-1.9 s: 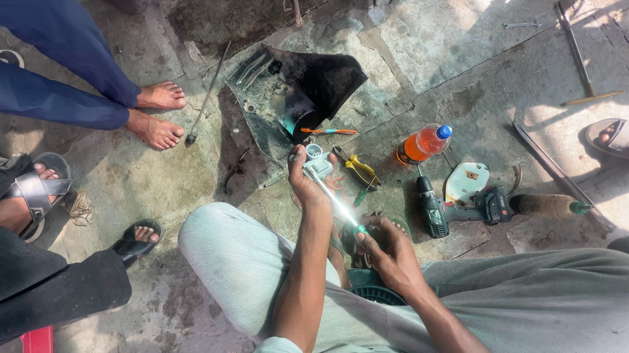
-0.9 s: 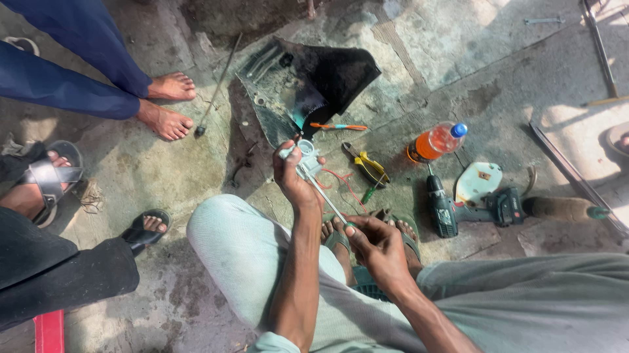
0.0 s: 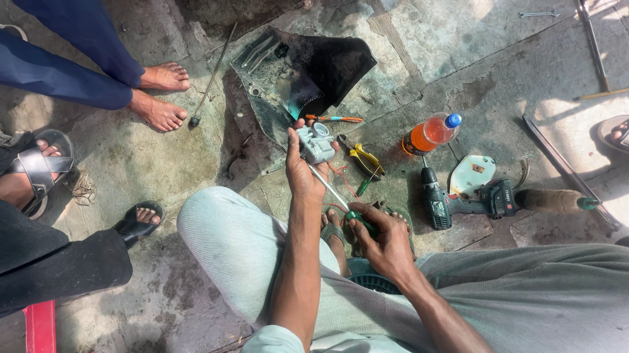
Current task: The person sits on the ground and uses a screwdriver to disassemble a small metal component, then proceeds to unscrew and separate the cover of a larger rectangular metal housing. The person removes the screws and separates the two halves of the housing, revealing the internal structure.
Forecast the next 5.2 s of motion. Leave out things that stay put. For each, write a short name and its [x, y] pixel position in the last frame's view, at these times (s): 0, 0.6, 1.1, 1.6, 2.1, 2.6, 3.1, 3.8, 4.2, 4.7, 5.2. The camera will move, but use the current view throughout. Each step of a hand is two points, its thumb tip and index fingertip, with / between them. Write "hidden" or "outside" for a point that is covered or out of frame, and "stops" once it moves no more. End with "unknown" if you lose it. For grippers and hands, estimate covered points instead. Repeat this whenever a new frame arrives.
small silver metal carburetor: [316, 144] [314, 145] [314, 143] [295, 146] [298, 155] [340, 144] [333, 152] [324, 148] [322, 148] [314, 146] [305, 151]
long green-handled screwdriver: [343, 204] [345, 206] [343, 209] [332, 214] [376, 202] [376, 138] [374, 169] [349, 200] [350, 202] [345, 201] [338, 203]
left hand: [288, 133]/[301, 123] [278, 138]/[300, 135] [281, 147]/[297, 136] [259, 152]/[274, 141] [265, 147]/[271, 117] [311, 140]/[320, 112] [315, 134]/[322, 129] [301, 130]/[308, 126] [299, 132]/[306, 126] [294, 136]/[293, 125] [275, 140]/[285, 131]
right hand: [354, 222]/[350, 206] [356, 229]/[356, 208] [356, 235]/[356, 215] [341, 235]/[343, 218] [346, 221]/[355, 214] [343, 166]/[360, 150] [366, 190]/[375, 162] [358, 222]/[356, 203] [359, 223]/[365, 203] [353, 223]/[356, 211] [347, 218]/[345, 212]

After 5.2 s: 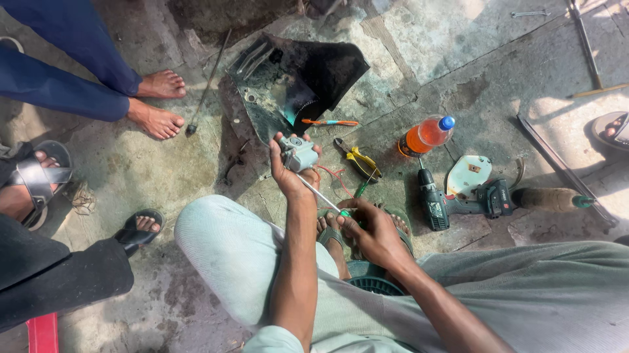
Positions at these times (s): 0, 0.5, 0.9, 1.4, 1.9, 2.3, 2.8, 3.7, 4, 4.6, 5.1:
small silver metal carburetor: [299, 154] [297, 150] [303, 153] [303, 154] [302, 157] [300, 158] [316, 157] [322, 156] [329, 157] [332, 161] [322, 164]
long green-handled screwdriver: [333, 205] [345, 215] [334, 202] [336, 205] [338, 201] [341, 206] [342, 213] [370, 173] [390, 191] stops
left hand: [269, 143]/[279, 135] [274, 140]/[280, 135] [285, 146]/[282, 137] [289, 147]/[282, 137] [291, 149]/[277, 140] [295, 152]/[276, 143] [299, 138]/[296, 135] [301, 141]/[319, 131] [311, 146]/[337, 136] [311, 151]/[325, 136] [300, 154]/[315, 150]
right hand: [341, 220]/[340, 215] [360, 241]/[352, 217] [349, 228]/[344, 210] [349, 228]/[345, 211] [353, 224]/[349, 211] [351, 224]/[348, 215] [345, 233]/[352, 227] [382, 163]/[379, 152] [318, 198]/[325, 150] [330, 180]/[356, 137] [347, 196]/[352, 181]

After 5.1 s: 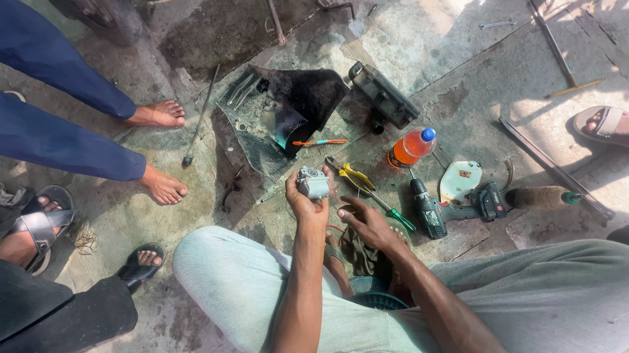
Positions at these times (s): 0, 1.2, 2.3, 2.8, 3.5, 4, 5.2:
small silver metal carburetor: [313, 183] [324, 147] [485, 107] [464, 114] stops
dark rectangular housing with hose: [383, 95] [383, 95] [383, 95] [383, 95] [387, 83] [418, 6] [326, 178]
left hand: [292, 175]/[307, 170] [280, 117]/[292, 115] outside [324, 130]/[312, 111] [328, 130]/[318, 106] [332, 110]/[322, 92] [332, 166]/[298, 130]
right hand: [341, 213]/[345, 198] [331, 165]/[325, 131] [466, 112]/[495, 103] [451, 126]/[479, 102] [386, 112]/[400, 72] [409, 44]/[437, 11] [390, 213]/[399, 206]

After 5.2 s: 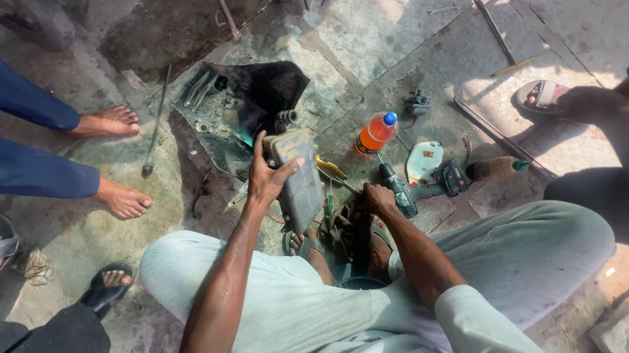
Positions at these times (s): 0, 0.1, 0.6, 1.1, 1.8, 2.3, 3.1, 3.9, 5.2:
long green-handled screwdriver: [356, 191] [359, 187] [332, 199] [315, 205] [320, 202] [321, 214] [334, 206] [344, 240] [332, 257]
dark rectangular housing with hose: [296, 176] [301, 178] [291, 164] [285, 159] [278, 151] [277, 150] [290, 157] [320, 168] [320, 173]
left hand: [300, 164]/[262, 132] [305, 169]/[266, 132] [304, 166]/[266, 129] [305, 170]/[270, 132] [298, 162]/[253, 130] [298, 164]/[257, 131] [307, 169]/[268, 134] [334, 188]/[313, 139] [335, 202]/[320, 146]
right hand: [364, 203]/[371, 194] [361, 196]/[366, 187] [344, 215]/[339, 200] [332, 220]/[324, 210] [330, 221]/[330, 201] [347, 216]/[331, 220] [353, 210]/[349, 213] [341, 229]/[334, 234] [324, 241]/[327, 248]

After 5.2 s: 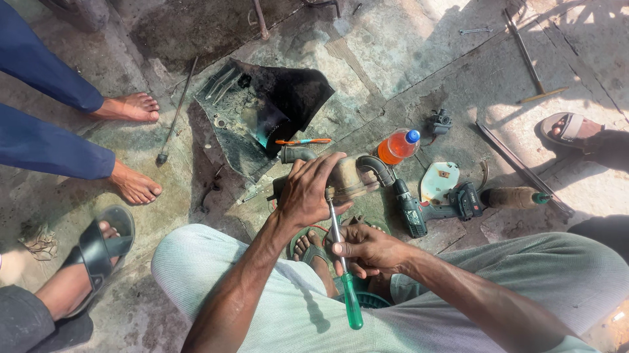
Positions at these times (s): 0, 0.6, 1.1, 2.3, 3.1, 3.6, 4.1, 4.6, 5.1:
long green-handled screwdriver: [343, 263] [342, 270] [339, 265] [342, 274] [339, 253] [333, 247] [342, 261] [350, 248] [378, 230]
dark rectangular housing with hose: [339, 179] [338, 185] [335, 181] [338, 185] [340, 177] [336, 181] [337, 170] [335, 166] [299, 157]
left hand: [349, 209]/[341, 152] [350, 213]/[341, 157] [350, 212]/[339, 153] [351, 215]/[341, 156] [348, 205]/[335, 146] [344, 210]/[333, 153] [348, 200]/[331, 141] [347, 195]/[327, 138] [301, 144]/[274, 122]
right hand: [335, 246]/[337, 254] [341, 251]/[335, 254] [337, 249]/[331, 254] [339, 260]/[335, 265] [337, 245]/[329, 249] [335, 251]/[330, 257] [336, 240]/[331, 245] [333, 231]/[336, 240] [364, 230]/[359, 232]

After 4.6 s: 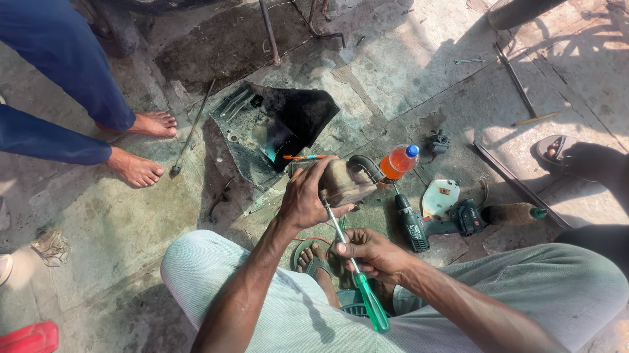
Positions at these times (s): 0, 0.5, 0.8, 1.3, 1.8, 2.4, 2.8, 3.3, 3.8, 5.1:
long green-handled screwdriver: [353, 263] [380, 247] [351, 245] [334, 246] [334, 245] [336, 244] [337, 243] [335, 244] [329, 239] [337, 279]
dark rectangular housing with hose: [340, 183] [306, 174] [297, 177] [300, 181] [299, 177] [296, 173] [291, 171] [290, 170] [289, 162] [327, 183]
left hand: [351, 211]/[333, 156] [308, 162]/[282, 141] [300, 162]/[270, 141] [306, 167]/[274, 144] [309, 166]/[271, 142] [304, 164]/[264, 140] [293, 161]/[262, 141] [300, 165]/[260, 140] [308, 174]/[270, 144] [338, 205]/[310, 156]
right hand: [336, 246]/[339, 255] [367, 246]/[361, 249] [354, 266]/[351, 245] [345, 259]/[333, 240] [345, 257]/[333, 240] [345, 256]/[336, 238] [346, 256]/[338, 241] [345, 252]/[336, 242] [336, 249]/[331, 242] [322, 265]/[324, 269]

